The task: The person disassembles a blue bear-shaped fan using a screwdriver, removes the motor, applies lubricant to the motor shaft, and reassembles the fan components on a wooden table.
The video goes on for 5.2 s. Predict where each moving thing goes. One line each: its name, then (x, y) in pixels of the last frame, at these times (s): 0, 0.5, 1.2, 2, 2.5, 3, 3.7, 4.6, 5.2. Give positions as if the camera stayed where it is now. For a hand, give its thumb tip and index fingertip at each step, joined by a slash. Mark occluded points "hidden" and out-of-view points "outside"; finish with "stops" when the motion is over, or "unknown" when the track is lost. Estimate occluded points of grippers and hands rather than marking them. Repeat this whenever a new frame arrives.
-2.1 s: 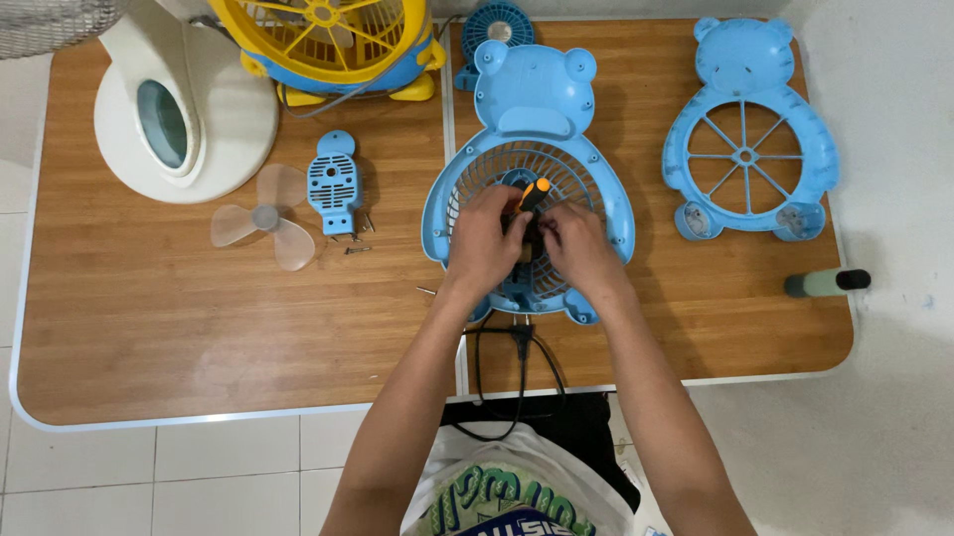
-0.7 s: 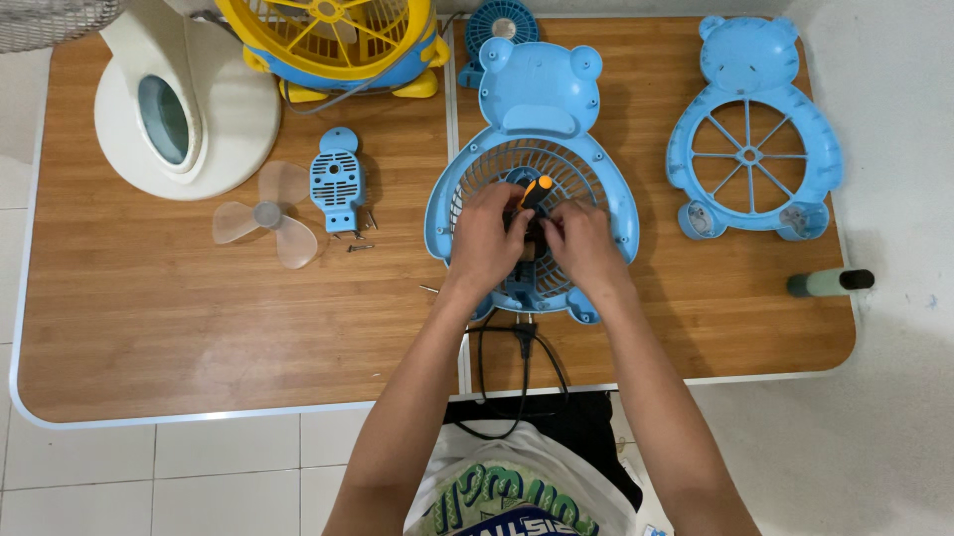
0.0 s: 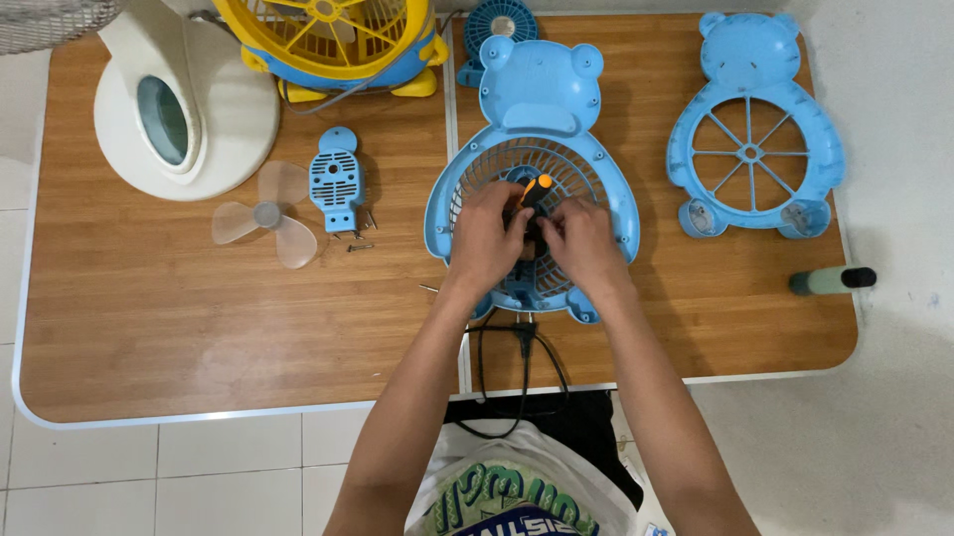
black and orange screwdriver: (535, 192) (536, 192) (535, 191) (491, 185) (403, 276) (433, 301) (347, 256) (348, 259) (375, 224)
long silver screw: (429, 287) (429, 287) (429, 287) (429, 287) (429, 287) hidden hidden (371, 248) (371, 254)
long silver screw: hidden hidden hidden (517, 208) hidden hidden (372, 251) stops
left hand: (527, 211)/(522, 193) (528, 211)/(521, 193) (527, 210)/(521, 194) (498, 200)/(488, 192) (414, 285)/(414, 265) (417, 298)/(426, 288) (355, 261)/(342, 259) (355, 262)/(346, 250) (400, 233)/(383, 209)
right hand: (544, 221)/(555, 220) (552, 226)/(549, 218) (551, 226)/(550, 218) (521, 211)/(528, 207) (443, 250)/(437, 241) (420, 261)/(415, 254) (381, 265)/(376, 263) (391, 262)/(386, 248) (412, 221)/(395, 196)

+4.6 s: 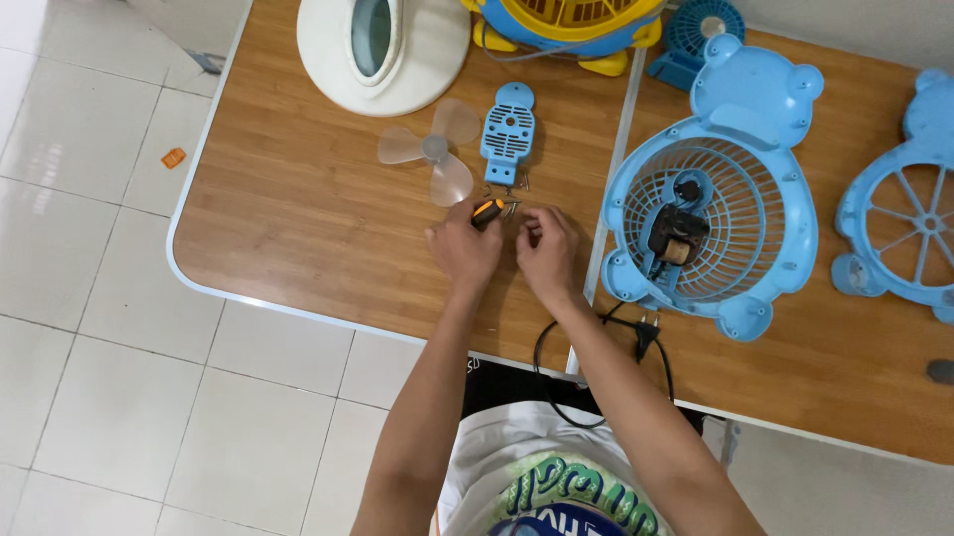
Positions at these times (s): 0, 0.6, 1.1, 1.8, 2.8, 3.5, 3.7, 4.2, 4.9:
black and orange screwdriver: (486, 213) (551, 183) (676, 187) (679, 221) stops
black motor bearing bracket: (681, 225) (681, 225) (681, 225) (692, 229) (698, 226) (693, 231) (694, 228) (699, 230) (703, 231)
left hand: (492, 218)/(487, 204) (573, 198)/(562, 170) (679, 202)/(678, 182) (659, 216)/(662, 213) (660, 219)/(668, 210) (661, 224)/(666, 210) (670, 226)/(667, 211) (660, 221)/(675, 213) (654, 226)/(671, 211)
right hand: (525, 227)/(526, 212) (586, 190)/(580, 161) (750, 182)/(748, 161) (699, 240)/(707, 225) (688, 242)/(695, 217) (685, 243)/(690, 215) (687, 239)/(687, 216) stops

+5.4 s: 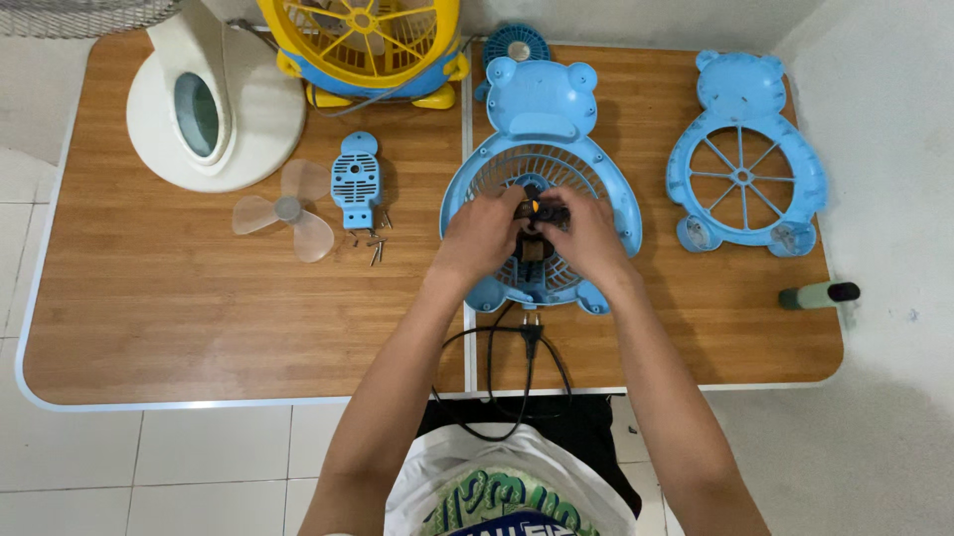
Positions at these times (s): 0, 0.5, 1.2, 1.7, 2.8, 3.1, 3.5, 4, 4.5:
black and orange screwdriver: (526, 208) (504, 202) (498, 208) (498, 210) (483, 220) (479, 224) (474, 223) (476, 228) (480, 229)
black motor bearing bracket: (547, 213) (546, 201) (539, 207) (539, 209) (522, 222) stops
left hand: (522, 222)/(516, 205) (535, 209)/(529, 184) (534, 210)/(527, 203) (535, 213)/(528, 207) (521, 226)/(514, 218) (521, 229)/(511, 223) (515, 230)/(509, 223) (513, 236)/(516, 216) (516, 237)/(519, 220)
right hand: (539, 223)/(542, 195) (558, 205)/(552, 199) (546, 214)/(545, 205) (546, 213)/(542, 206) (527, 228)/(525, 216) (527, 231)/(525, 218) (523, 232)/(520, 218) (527, 227)/(530, 216) (528, 228)/(532, 220)

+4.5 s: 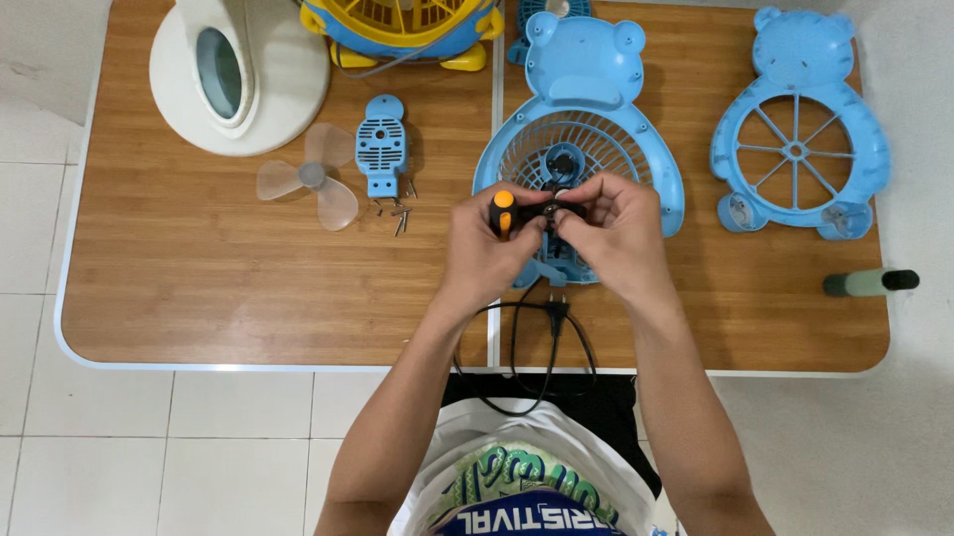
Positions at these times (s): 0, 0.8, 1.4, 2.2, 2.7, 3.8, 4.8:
black and orange screwdriver: (504, 211) (482, 206) (492, 206) (500, 208) (497, 205) (504, 194) (545, 221)
black motor bearing bracket: (550, 208) (527, 206) (536, 203) (543, 201) (545, 200) (550, 190) (572, 172)
left hand: (543, 220)/(547, 202) (527, 213)/(525, 201) (532, 211)/(530, 197) (541, 208)/(538, 199) (540, 207)/(541, 194) (537, 198)/(533, 172) (565, 218)/(553, 198)
right hand: (556, 211)/(561, 202) (535, 215)/(533, 201) (540, 213)/(537, 197) (549, 213)/(549, 198) (551, 213)/(547, 198) (555, 200)/(553, 189) (577, 179)/(575, 165)

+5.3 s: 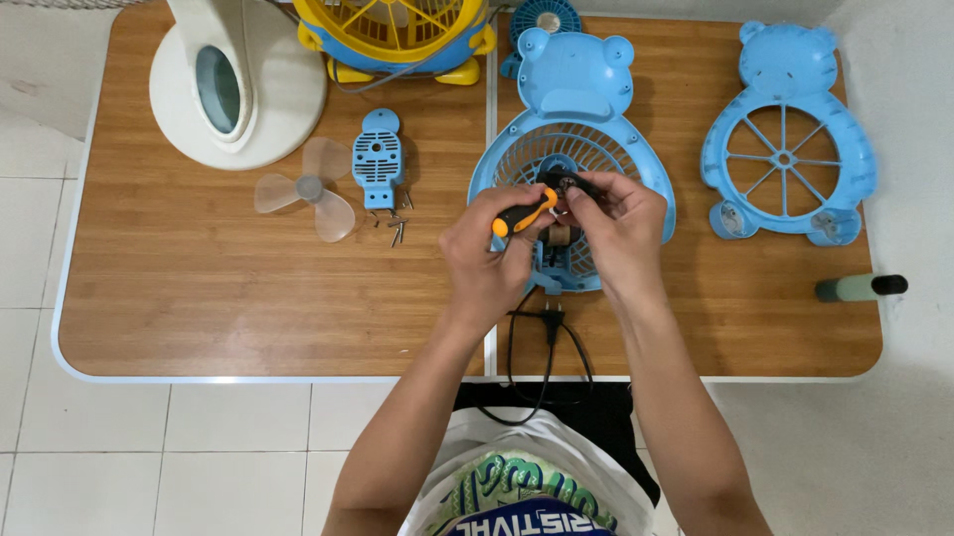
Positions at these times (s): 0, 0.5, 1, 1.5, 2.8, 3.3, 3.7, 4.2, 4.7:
black and orange screwdriver: (525, 213) (544, 228) (547, 233) (554, 238) (543, 238) (474, 224) (467, 235) (506, 244) (526, 236)
black motor bearing bracket: (568, 183) (567, 184) (566, 184) (569, 180) (565, 197) (549, 198) (544, 189) (540, 185) (554, 184)
left hand: (545, 212)/(533, 191) (561, 226)/(555, 204) (552, 227)/(556, 207) (561, 231)/(563, 212) (540, 228)/(558, 206) (507, 197)/(503, 192) (506, 205)/(500, 197) (528, 209)/(522, 197) (552, 206)/(541, 196)
right hand: (574, 189)/(570, 175) (573, 188)/(569, 179) (573, 191)/(570, 180) (576, 185)/(571, 174) (562, 206)/(559, 192) (569, 200)/(552, 196) (554, 196)/(546, 186) (544, 197)/(544, 179) (559, 192)/(559, 180)

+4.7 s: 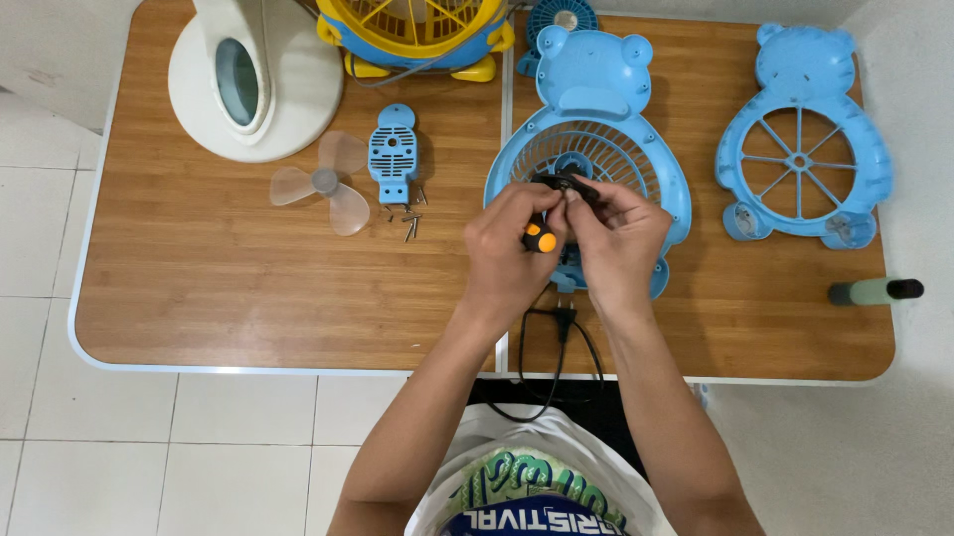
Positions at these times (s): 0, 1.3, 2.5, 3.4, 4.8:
black and orange screwdriver: (538, 235) (539, 240) (540, 245) (483, 232) (373, 247)
black motor bearing bracket: (565, 185) (563, 187) (564, 187) (555, 194) (406, 244)
left hand: (564, 206)/(554, 196) (557, 207)/(554, 197) (557, 214)/(557, 199) (517, 199)/(509, 194) (393, 228)/(391, 225)
right hand: (570, 193)/(570, 181) (565, 199)/(567, 181) (572, 198)/(569, 183) (563, 205)/(569, 172) (416, 255)/(412, 234)

